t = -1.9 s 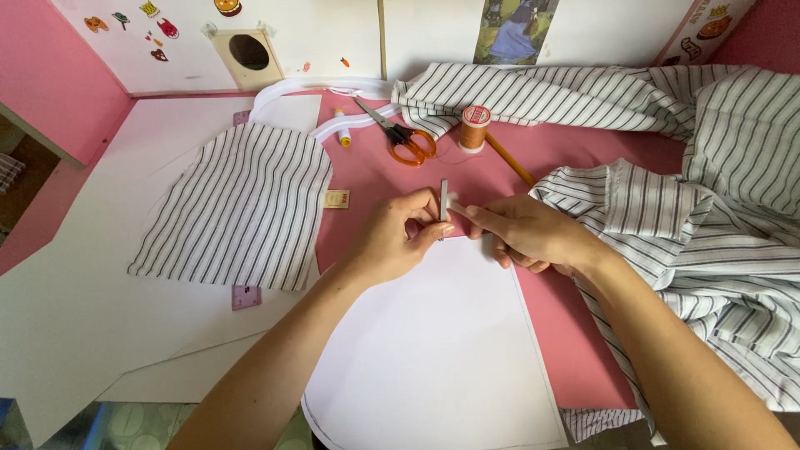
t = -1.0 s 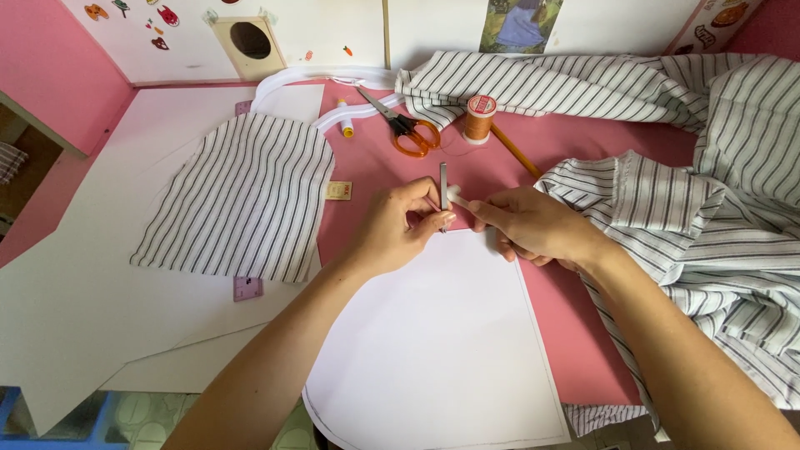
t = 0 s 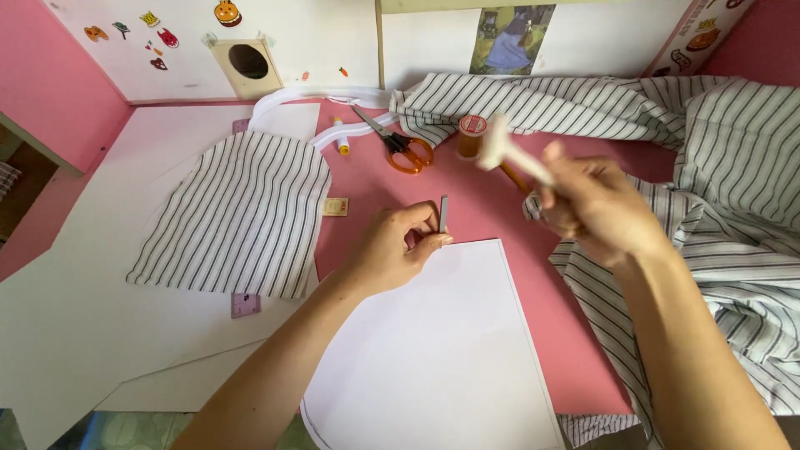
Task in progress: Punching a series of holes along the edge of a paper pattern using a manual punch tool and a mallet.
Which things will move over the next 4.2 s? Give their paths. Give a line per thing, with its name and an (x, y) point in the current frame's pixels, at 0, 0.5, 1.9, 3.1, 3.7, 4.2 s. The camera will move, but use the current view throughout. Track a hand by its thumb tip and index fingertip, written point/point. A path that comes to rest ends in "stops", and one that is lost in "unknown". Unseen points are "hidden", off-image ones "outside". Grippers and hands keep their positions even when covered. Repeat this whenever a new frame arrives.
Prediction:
small cream mallet: (515, 155) (594, 148) (490, 165) (531, 176) (506, 188) (468, 184)
right hand: (548, 150)/(546, 207) (555, 147)/(585, 212) (507, 171)/(532, 217) (519, 192)/(559, 221) (523, 181)/(566, 220) (495, 171)/(519, 225)

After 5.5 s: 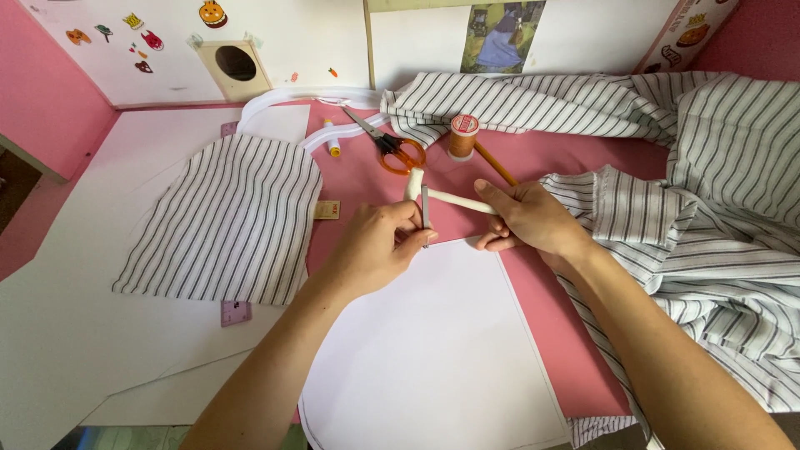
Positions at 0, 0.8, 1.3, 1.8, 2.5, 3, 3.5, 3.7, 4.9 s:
metal punch tool: (425, 215) (429, 217) (431, 216) (430, 220) (429, 226) (430, 220) (428, 216) (405, 201) (433, 215)
small cream mallet: (449, 198) (448, 198) (449, 200) (549, 154) (468, 195) (485, 166) (458, 136) (444, 159) (428, 171)
left hand: (430, 234)/(425, 235) (428, 238)/(423, 240) (427, 238)/(422, 241) (427, 240)/(422, 244) (425, 243)/(421, 245) (426, 241)/(419, 242) (429, 235)/(425, 234) (416, 221)/(413, 222) (428, 241)/(423, 240)
right hand: (470, 180)/(497, 230) (472, 184)/(494, 230) (471, 181)/(494, 229) (541, 161)/(570, 199) (511, 174)/(522, 227) (510, 154)/(541, 210) (476, 176)/(472, 203) (469, 192)/(468, 208) (464, 195)/(468, 218)

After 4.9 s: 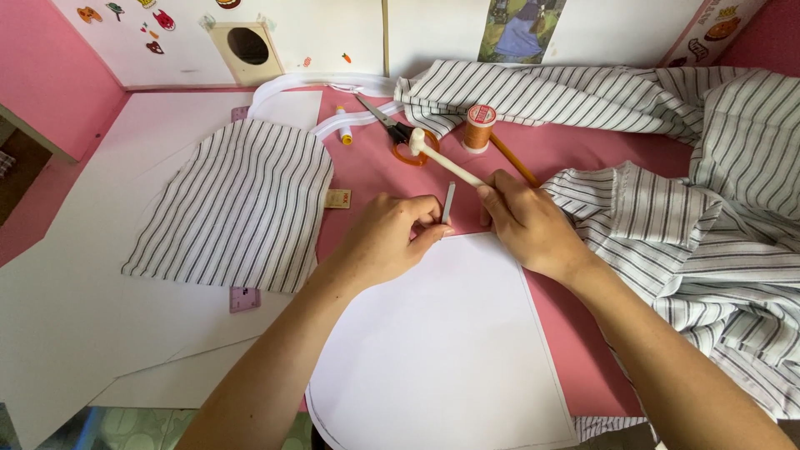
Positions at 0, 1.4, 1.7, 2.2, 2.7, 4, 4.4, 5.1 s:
small cream mallet: (444, 161) (570, 135) (487, 195) (488, 168) (470, 177) (475, 167) (494, 180) (533, 132)
right hand: (480, 187)/(483, 210) (539, 131)/(569, 200) (522, 163)/(560, 213) (507, 161)/(530, 215) (501, 157)/(509, 212) (509, 155)/(524, 210) (501, 161)/(536, 220) (546, 142)/(569, 196)

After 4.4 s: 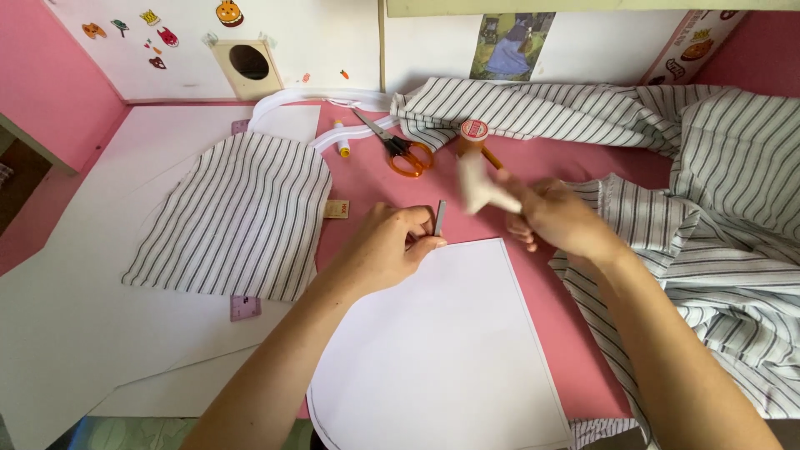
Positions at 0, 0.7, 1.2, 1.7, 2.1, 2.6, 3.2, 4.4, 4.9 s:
metal punch tool: (439, 220) (438, 217) (423, 209) (432, 213) (433, 215) (433, 215) (435, 214) (432, 215) (447, 217)
small cream mallet: (488, 191) (524, 146) (459, 184) (466, 174) (465, 175) (465, 176) (463, 175) stops
left hand: (434, 243)/(428, 244) (435, 242)/(429, 243) (430, 230)/(432, 228) (436, 239)/(430, 239) (435, 241)/(428, 242) stops
right hand: (494, 173)/(528, 228) (536, 156)/(559, 206) (493, 173)/(503, 227) (504, 163)/(512, 217) (502, 162)/(512, 216) (501, 164)/(510, 218) (500, 165)/(510, 217) (499, 166)/(509, 217) (496, 163)/(500, 217)

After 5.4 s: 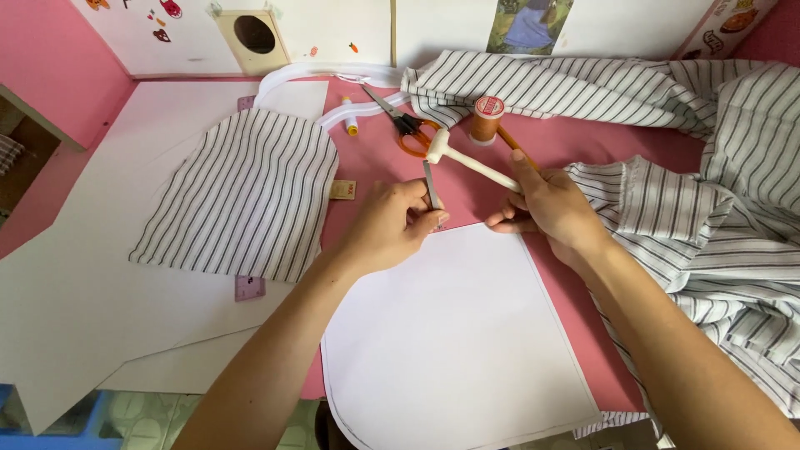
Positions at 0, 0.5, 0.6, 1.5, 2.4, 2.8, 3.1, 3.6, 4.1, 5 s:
metal punch tool: (432, 193) (440, 198) (443, 199) (453, 206) (450, 208) (435, 196) (444, 200) (456, 202) (460, 202) (468, 202)
small cream mallet: (469, 162) (468, 163) (467, 163) (465, 166) (498, 180) (490, 160) (475, 165) (493, 140) stops
left hand: (440, 216)/(437, 216) (440, 224)/(437, 224) (441, 221)/(438, 224) (441, 226)/(439, 228) (443, 229)/(440, 233) (443, 223)/(440, 225) (452, 227)/(454, 222) (455, 228)/(450, 231) stops
right hand: (512, 148)/(515, 204) (509, 148)/(514, 204) (510, 149)/(516, 204) (506, 150)/(517, 207) (550, 149)/(591, 194) (522, 145)/(553, 205) (508, 148)/(526, 207) (524, 144)/(537, 196) stops

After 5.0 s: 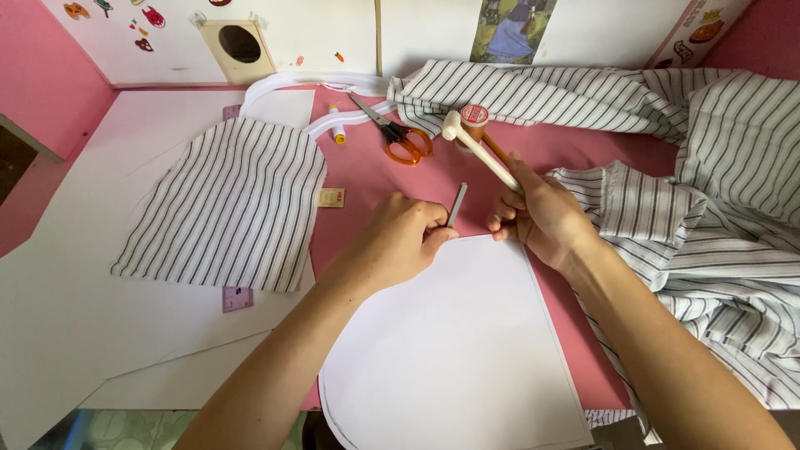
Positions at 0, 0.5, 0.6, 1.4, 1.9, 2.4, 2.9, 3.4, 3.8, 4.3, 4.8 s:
metal punch tool: (456, 207) (454, 218) (453, 216) (441, 214) (430, 204) (447, 210) (450, 216) (450, 221) (449, 219) (441, 215) (421, 203)
small cream mallet: (478, 149) (564, 122) (516, 167) (502, 157) (483, 164) (472, 169) (472, 168) (500, 150) (554, 151) (513, 159) (477, 177)
left hand: (442, 233)/(439, 239) (440, 239)/(435, 245) (441, 239)/(436, 243) (443, 238)/(438, 238) (439, 231)/(444, 230) (449, 236)/(449, 232) (446, 241)/(443, 241) (442, 241)/(434, 249) (441, 241)/(433, 252) (443, 242)/(438, 246) (436, 217)/(442, 214)
right hand: (508, 150)/(522, 203) (561, 139)/(590, 188) (537, 153)/(580, 199) (515, 163)/(549, 199) (503, 155)/(528, 203) (498, 159)/(513, 197) (496, 162)/(511, 201) (516, 156)/(543, 202) (554, 162)/(569, 189) (509, 171)/(540, 212) (490, 168)/(517, 208)

